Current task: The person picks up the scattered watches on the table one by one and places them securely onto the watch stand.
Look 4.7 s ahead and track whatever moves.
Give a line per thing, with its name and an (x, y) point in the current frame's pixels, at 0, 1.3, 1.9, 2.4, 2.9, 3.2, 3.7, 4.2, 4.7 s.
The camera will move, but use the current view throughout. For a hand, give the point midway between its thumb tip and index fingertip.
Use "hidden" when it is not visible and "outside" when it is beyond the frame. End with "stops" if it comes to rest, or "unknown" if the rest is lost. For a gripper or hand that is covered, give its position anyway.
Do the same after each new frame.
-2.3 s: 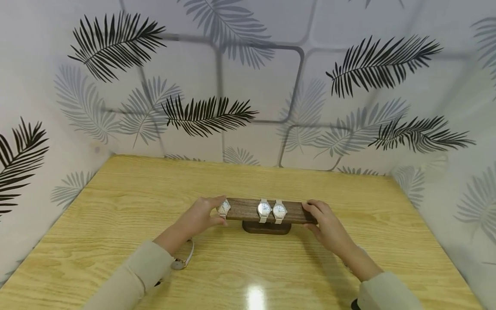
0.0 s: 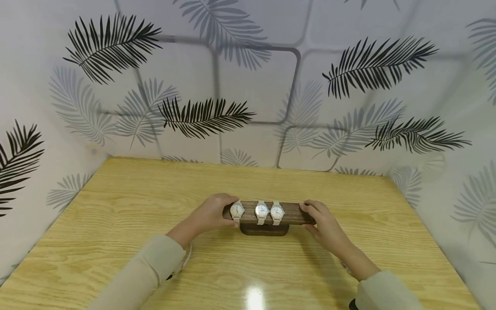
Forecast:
white-strap watch with white dial: (187, 258) (187, 258) (187, 258) (183, 261) (183, 258) (189, 253) (217, 252) (241, 252) (255, 255)
left hand: (241, 208) (247, 206) (212, 219) (192, 248) (189, 258) (195, 254) (220, 249) (244, 248) (258, 245)
right hand: (298, 211) (298, 211) (297, 211) (298, 211) (298, 211) (298, 211) (296, 211) (277, 221) (260, 250)

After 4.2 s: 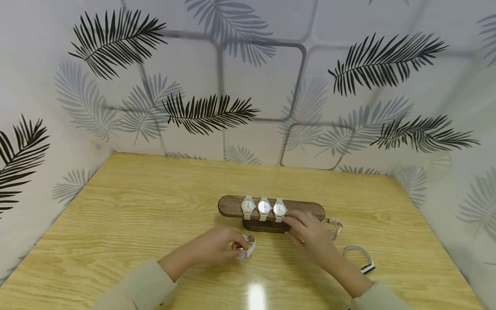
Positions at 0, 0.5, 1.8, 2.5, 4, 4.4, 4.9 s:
white-strap watch with white dial: (244, 249) (258, 252) (263, 248) (283, 246) (325, 215) (321, 212) (319, 210)
left hand: (247, 245) (260, 243) (260, 232) (241, 229) (240, 202) stops
right hand: (280, 219) (263, 247) (261, 241) (278, 241) (317, 213) (315, 210) (313, 209)

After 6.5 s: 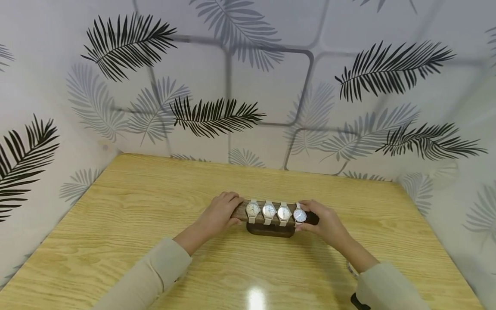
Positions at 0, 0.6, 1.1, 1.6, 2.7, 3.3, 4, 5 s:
small rose-gold watch with pale pink strap: (333, 238) (333, 238) (332, 236) (324, 245) (281, 258) (280, 263) (275, 258) (223, 228)
left hand: (245, 206) (239, 204) (231, 212) (238, 228) (276, 244) (275, 253) (270, 248) (224, 226)
right hand: (294, 212) (327, 211) (326, 231) (319, 235) (280, 246) (277, 247) (283, 233) (311, 212)

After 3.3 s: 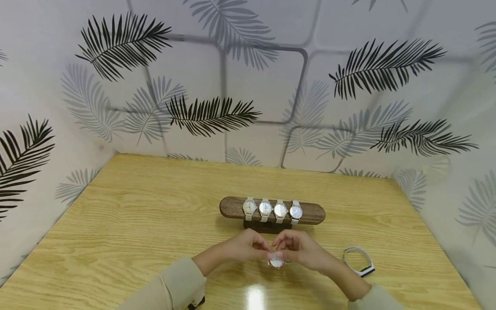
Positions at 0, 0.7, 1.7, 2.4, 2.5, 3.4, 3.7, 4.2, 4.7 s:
small rose-gold watch with pale pink strap: (276, 259) (271, 255) (220, 226) (221, 205) (223, 204) (224, 207) (224, 206) (229, 207) (234, 207)
left hand: (272, 250) (267, 245) (221, 224) (222, 204) (223, 203) (228, 203) (227, 202) (232, 203) (238, 204)
right hand: (273, 244) (279, 230) (307, 209) unknown

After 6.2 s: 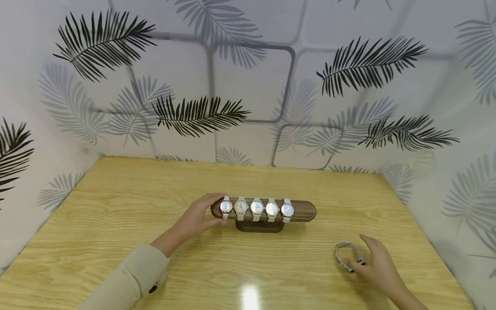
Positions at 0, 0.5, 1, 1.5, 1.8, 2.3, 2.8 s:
white fitness band with black screen: (350, 257) (349, 257) (350, 254) (342, 242) (333, 239) (323, 229) (317, 212)
right hand: (344, 241) (345, 255) (343, 250) (339, 238) (329, 233) (319, 222) (311, 208)

